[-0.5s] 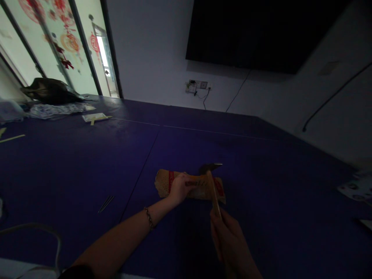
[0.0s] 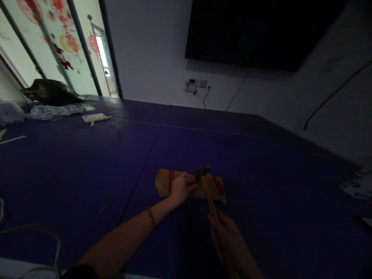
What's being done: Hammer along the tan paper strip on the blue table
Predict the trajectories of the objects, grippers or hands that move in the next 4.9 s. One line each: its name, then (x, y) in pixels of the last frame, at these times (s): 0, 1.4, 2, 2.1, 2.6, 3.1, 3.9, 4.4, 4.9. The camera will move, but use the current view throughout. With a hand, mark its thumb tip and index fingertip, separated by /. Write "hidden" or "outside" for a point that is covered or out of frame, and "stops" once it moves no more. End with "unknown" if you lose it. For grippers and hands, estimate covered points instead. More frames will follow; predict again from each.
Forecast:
wooden-handled hammer: (212, 205) (239, 205) stops
thin dark nail: (105, 202) (105, 202) hidden hidden hidden hidden hidden (100, 205) (146, 183)
left hand: (197, 185)/(195, 186) (189, 187)/(190, 172) (114, 209)/(116, 209) (102, 215)/(104, 215) (109, 206)/(112, 200) (110, 206)/(108, 208) (116, 207)/(109, 215) (98, 204)/(95, 210) (138, 189)/(142, 184)
right hand: (206, 213)/(209, 225) (235, 202)/(238, 212) (231, 203)/(240, 216) (231, 203)/(241, 217) (231, 203)/(239, 213) stops

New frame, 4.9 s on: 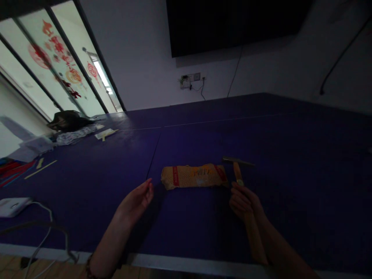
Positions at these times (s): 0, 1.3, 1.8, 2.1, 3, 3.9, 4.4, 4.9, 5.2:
wooden-handled hammer: (241, 188) (232, 190) (232, 190) (232, 190) (205, 192) (200, 193) (201, 192) (201, 194) (206, 191)
thin dark nail: (151, 181) (193, 172) stops
left hand: (145, 187)/(148, 182) (191, 174)/(192, 174) (190, 174)/(192, 176) (191, 177)/(193, 176) stops
right hand: (235, 186)/(243, 194) (227, 193)/(229, 196) (227, 193)/(232, 198) (227, 192)/(232, 197) (199, 198)/(206, 209) (193, 199)/(198, 209) (193, 199)/(197, 209) (193, 201)/(197, 211) (199, 201)/(204, 212)

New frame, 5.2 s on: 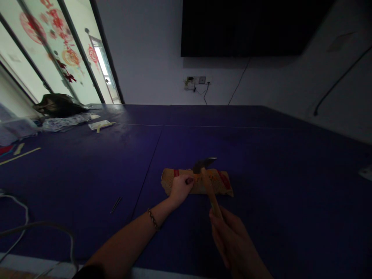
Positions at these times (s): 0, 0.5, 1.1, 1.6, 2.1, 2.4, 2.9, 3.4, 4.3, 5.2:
wooden-handled hammer: (214, 201) (249, 194) (248, 197) (244, 197) (243, 198) (241, 198) stops
thin dark nail: (115, 205) (115, 205) (115, 205) hidden hidden hidden hidden (139, 195) (178, 178) (183, 181)
left hand: (191, 183)/(193, 183) (192, 184)/(193, 180) (195, 195)/(195, 188) (122, 207)/(123, 205) (123, 213)/(126, 206) (120, 215)/(126, 208) (120, 214)/(123, 211) (141, 198)/(142, 198) (179, 181)/(177, 180) (182, 182)/(180, 182)
right hand: (207, 212)/(210, 225) (241, 191)/(247, 200) (239, 193)/(248, 203) (236, 195)/(242, 204) (235, 196)/(243, 207) (234, 197)/(240, 205) (234, 196)/(239, 206) (234, 196)/(239, 207) (233, 197)/(238, 205) (232, 197)/(238, 204)

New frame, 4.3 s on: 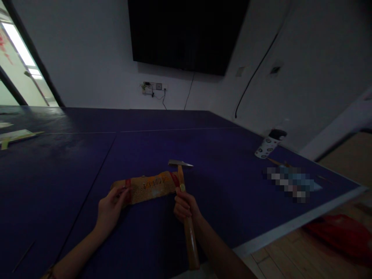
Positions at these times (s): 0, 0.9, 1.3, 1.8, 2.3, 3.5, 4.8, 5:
thin dark nail: (127, 188) (134, 190) (136, 185) (144, 184) stops
left hand: (128, 191)/(128, 190) (133, 191)/(132, 192) (134, 187)/(136, 186) (142, 186)/(143, 186) (143, 187)/(144, 188) (142, 190)/(144, 190) stops

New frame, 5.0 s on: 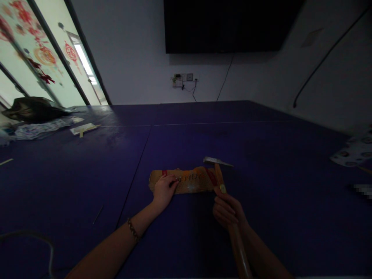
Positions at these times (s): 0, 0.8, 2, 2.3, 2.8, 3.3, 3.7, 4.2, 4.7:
wooden-handled hammer: (224, 192) (193, 202) (190, 204) (190, 205) (189, 202) (194, 202) (231, 184) (238, 190) (236, 188)
left hand: (177, 182)/(179, 182) (178, 182)/(180, 183) (177, 183)/(180, 183) (177, 183)/(180, 183) (177, 183)/(179, 183) (177, 183)/(179, 183) (177, 183)/(179, 182) (177, 184)/(178, 179) (140, 190)/(142, 185)
right hand: (218, 193)/(224, 201) (188, 217)/(190, 220) (184, 217)/(186, 220) (184, 215)/(186, 219) (184, 217)/(185, 220) (189, 220)/(191, 222) (223, 186)/(224, 191) (231, 183)/(236, 193) (229, 184)/(234, 194)

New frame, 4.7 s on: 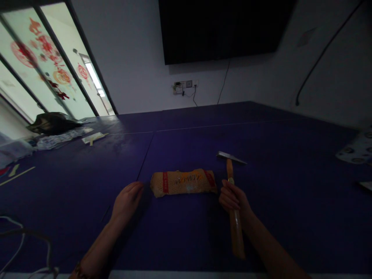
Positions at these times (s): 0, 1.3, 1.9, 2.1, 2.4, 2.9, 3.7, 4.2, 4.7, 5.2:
wooden-handled hammer: (232, 188) (227, 187) (228, 187) (227, 188) (227, 187) (189, 204) (187, 205) (185, 206) stops
thin dark nail: (106, 214) (138, 185) (174, 183) stops
left hand: (142, 191)/(145, 187) (135, 186)/(137, 184) (171, 185)/(173, 185) (173, 186)/(175, 185) (175, 186)/(177, 186) (176, 184)/(178, 184) (176, 187)/(177, 186) stops
right hand: (225, 184)/(230, 194) (221, 186)/(226, 194) (222, 187)/(225, 193) (221, 189)/(221, 192) (219, 189)/(224, 195) (182, 213)/(186, 216) (179, 216)/(183, 227) (177, 217)/(181, 227) (178, 217)/(180, 225) (177, 216)/(179, 225)

